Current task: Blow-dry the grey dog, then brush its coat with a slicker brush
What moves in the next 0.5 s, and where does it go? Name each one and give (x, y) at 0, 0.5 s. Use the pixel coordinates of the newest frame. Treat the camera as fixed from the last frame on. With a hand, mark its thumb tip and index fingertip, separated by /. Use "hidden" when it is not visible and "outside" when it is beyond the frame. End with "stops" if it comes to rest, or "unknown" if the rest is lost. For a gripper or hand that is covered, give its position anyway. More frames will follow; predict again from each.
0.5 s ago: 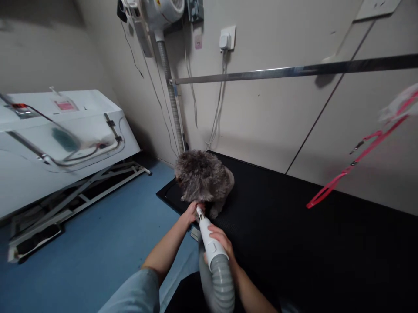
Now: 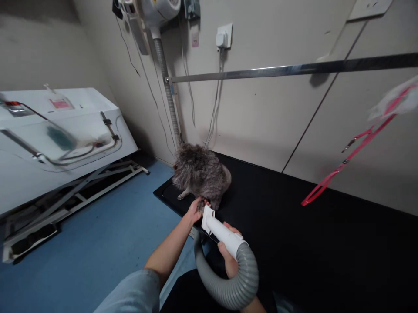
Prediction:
left hand: (203, 197)/(204, 200) (204, 202)/(210, 207)
right hand: (222, 242)/(230, 227) (231, 232)/(237, 223)

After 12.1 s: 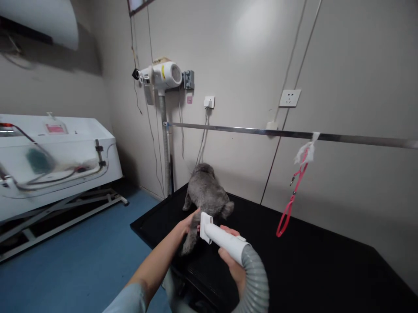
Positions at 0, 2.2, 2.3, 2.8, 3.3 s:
white dryer nozzle with grey hose: (223, 238) (218, 251) (219, 249) (217, 244) (221, 257)
left hand: (199, 208)/(200, 219) (197, 215)/(199, 218) (196, 215)/(201, 219) (189, 213)/(199, 220) (194, 215)/(195, 222)
right hand: (223, 246)/(230, 232) (226, 253)/(229, 249) (227, 253)/(229, 247) (223, 248)/(227, 240) (228, 261)/(232, 254)

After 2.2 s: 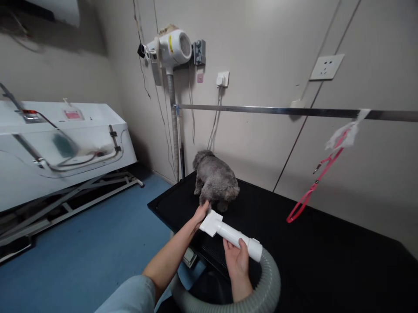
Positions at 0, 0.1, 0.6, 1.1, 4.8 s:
small grey dog: (216, 178) (215, 178) (215, 177) (214, 178) (243, 211)
left hand: (210, 200)/(211, 202) (209, 199)/(213, 204) (202, 197)/(212, 205) (206, 199)/(207, 206) (233, 225)/(234, 236)

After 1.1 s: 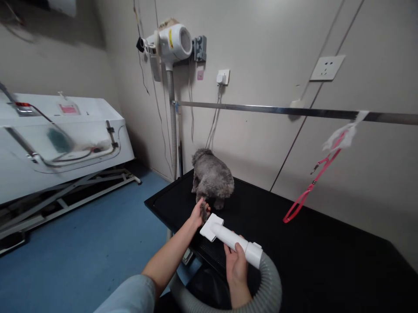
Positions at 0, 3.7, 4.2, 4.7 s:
white dryer nozzle with grey hose: (231, 238) hidden hidden (258, 229)
small grey dog: (212, 177) (241, 210) stops
left hand: (204, 198)/(205, 205) (229, 224)/(230, 235) (228, 223)/(233, 234) (233, 231)/(235, 234)

